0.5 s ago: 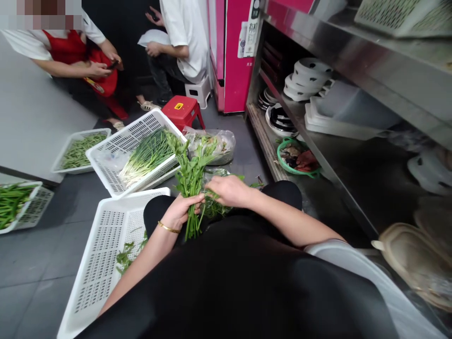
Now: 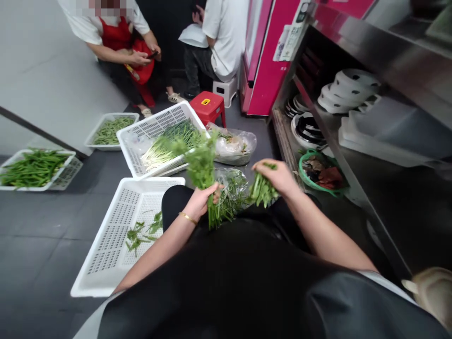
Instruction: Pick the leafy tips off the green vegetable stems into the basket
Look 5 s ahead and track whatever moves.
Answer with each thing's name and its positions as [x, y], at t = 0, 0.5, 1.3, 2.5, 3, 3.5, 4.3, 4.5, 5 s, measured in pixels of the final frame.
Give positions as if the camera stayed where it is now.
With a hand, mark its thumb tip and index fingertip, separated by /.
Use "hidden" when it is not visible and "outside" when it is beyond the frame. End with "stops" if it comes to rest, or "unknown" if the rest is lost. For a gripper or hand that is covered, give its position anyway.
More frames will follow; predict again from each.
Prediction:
bunch of leafy green stems: [205, 177] [205, 171] [206, 161] [213, 164] [220, 175] [218, 169] [208, 173] [203, 178] [209, 179]
handful of leafy tips: [263, 186] [142, 229] stops
right hand: [253, 167]/[249, 170] [195, 175]/[195, 171] [260, 194]/[260, 193] [250, 192]/[249, 189] [244, 183]/[240, 187] [237, 176]/[240, 180] [243, 184]/[243, 184] [247, 179]/[248, 182] [234, 192]/[233, 192]

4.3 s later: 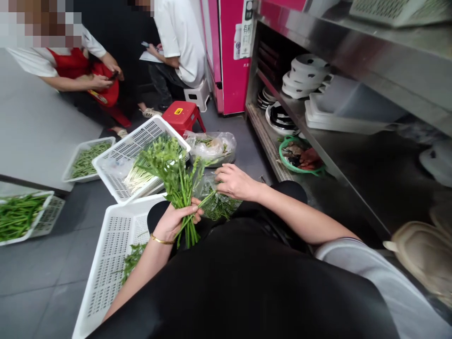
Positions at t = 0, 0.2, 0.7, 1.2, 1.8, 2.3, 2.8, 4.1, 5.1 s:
bunch of leafy green stems: [180, 188] [177, 195] [183, 194] [186, 191] [178, 190] [188, 191] [194, 190] [194, 191] [188, 192]
handful of leafy tips: hidden hidden hidden [252, 185] [248, 196] [232, 203] [226, 207] [240, 182] [257, 181]
left hand: [198, 208]/[199, 203] [196, 210]/[197, 204] [201, 206]/[200, 206] [202, 205]/[203, 205] [195, 210]/[196, 212] [204, 211]/[203, 212] [208, 210]/[205, 212] [208, 212]/[211, 211] [201, 209]/[202, 201]
right hand: [217, 191]/[219, 190] [221, 184]/[223, 187] [211, 200]/[211, 200] [241, 164]/[239, 170] [235, 196]/[235, 198] [222, 205]/[226, 205] [214, 206]/[218, 204] [231, 189]/[225, 187] [251, 181]/[249, 180]

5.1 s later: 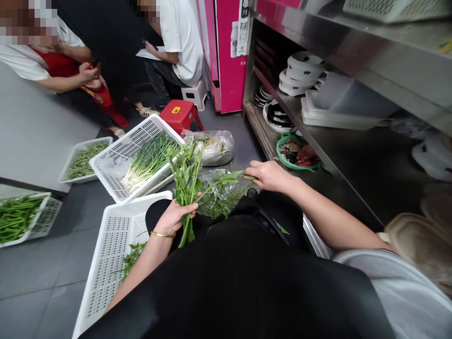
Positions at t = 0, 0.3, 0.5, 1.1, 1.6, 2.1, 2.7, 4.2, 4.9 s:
bunch of leafy green stems: [186, 188] [190, 183] [187, 184] [189, 186] [191, 191] [201, 189] [186, 179] [200, 183] [207, 178]
handful of leafy tips: [254, 177] [256, 174] [262, 183] [236, 173] [249, 188] [227, 200] [229, 198] [248, 199] [232, 207]
left hand: [199, 205]/[200, 197] [203, 197]/[203, 194] [202, 199]/[202, 197] [202, 200]/[205, 199] [202, 205]/[205, 205] [211, 207]/[212, 206] [192, 198]/[195, 201] [213, 198]/[210, 197] [219, 195]/[217, 195]
right hand: [248, 177]/[246, 176] [248, 169]/[249, 171] [251, 166]/[250, 172] [225, 177]/[225, 176] [235, 175]/[236, 180] [217, 202]/[219, 204] [221, 201]/[221, 197] [235, 177]/[235, 181] [224, 189]/[225, 194]

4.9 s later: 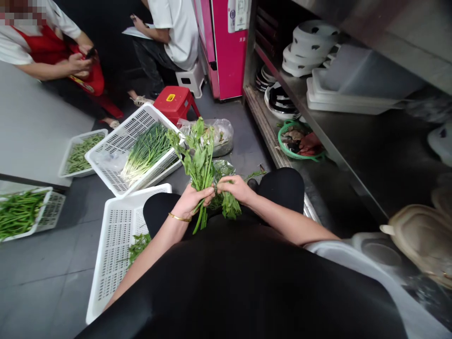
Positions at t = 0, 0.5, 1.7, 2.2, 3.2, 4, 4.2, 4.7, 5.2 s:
bunch of leafy green stems: [201, 171] [199, 169] [189, 183] [184, 185] [181, 197] [203, 166] [192, 171] [188, 175] [176, 182]
handful of leafy tips: [230, 201] [244, 184] [225, 192] [226, 187] [62, 269] [130, 253] stops
left hand: [214, 189]/[213, 189] [212, 178]/[213, 176] [202, 200]/[202, 195] [198, 197]/[194, 199] [182, 186]/[189, 182] [205, 190]/[212, 192] [201, 187]/[204, 187] [199, 193]/[201, 193] [188, 195]/[189, 193]
right hand: [221, 182]/[222, 188] [228, 169]/[234, 172] [217, 186]/[217, 187] [217, 182]/[219, 179] [118, 188]/[130, 185] [212, 172]/[214, 175] [212, 172]/[215, 175] [210, 173]/[220, 163] [317, 103]/[299, 136]

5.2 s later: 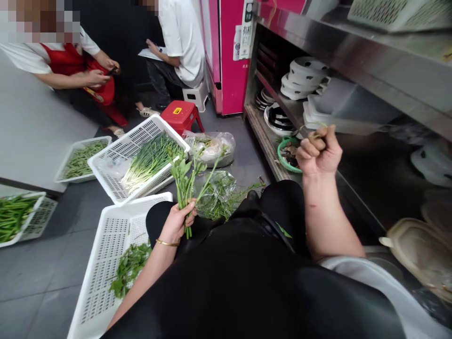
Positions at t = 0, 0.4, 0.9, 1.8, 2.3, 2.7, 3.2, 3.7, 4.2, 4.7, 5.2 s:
bunch of leafy green stems: [186, 190] [186, 185] [187, 195] [191, 186] [202, 187] [205, 184] [202, 197] [205, 187] [197, 189] [196, 198] [199, 197]
handful of leafy tips: [316, 137] [241, 157] [261, 179] [243, 181] [230, 216] [258, 178] [246, 181] [237, 191] [242, 186] [255, 209] [253, 190]
left hand: [196, 203]/[197, 202] [197, 207]/[197, 205] [198, 211]/[197, 210] [199, 209]/[197, 211] [212, 210]/[210, 213] [216, 207]/[215, 207] [208, 203]/[208, 201] [210, 209]/[205, 207] [201, 214]/[199, 210] [200, 215]/[198, 212] [207, 210]/[203, 209]
right hand: [318, 125]/[303, 152] [238, 172]/[230, 164] [250, 161]/[243, 165] [238, 168]/[236, 175] [218, 207]/[221, 212] [268, 155]/[266, 163] [237, 188]/[239, 185] [229, 189]/[222, 180] [235, 191]/[235, 190] [236, 212]/[238, 215] [236, 176]/[239, 180]

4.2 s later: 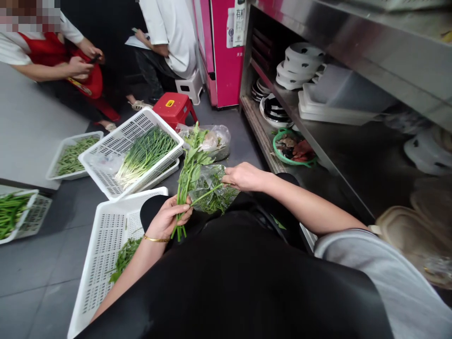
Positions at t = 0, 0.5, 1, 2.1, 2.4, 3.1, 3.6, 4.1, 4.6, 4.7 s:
bunch of leafy green stems: [186, 183] [186, 191] [190, 190] [193, 189] [200, 181] [183, 185] [186, 186] [185, 187] [195, 188] [199, 186]
handful of leafy tips: [233, 179] [245, 201] [243, 183] [249, 180] [228, 191] [235, 176] [248, 178] [232, 193] [236, 195] [230, 194]
left hand: [191, 207]/[189, 204] [190, 209]/[189, 206] [198, 203]/[194, 202] [201, 203]/[199, 201] [206, 194]/[210, 192] [194, 199]/[191, 198] [197, 202]/[194, 202] [197, 202]/[194, 205] [199, 195]/[205, 197] [205, 200]/[207, 203]
right hand: [226, 184]/[227, 183] [226, 204]/[228, 207] [225, 168]/[229, 173] [247, 151]/[249, 164] [211, 180]/[213, 178] [229, 174]/[229, 175] [236, 160]/[234, 164] [225, 171]/[226, 178] [222, 183]/[225, 190] [219, 181]/[221, 187]

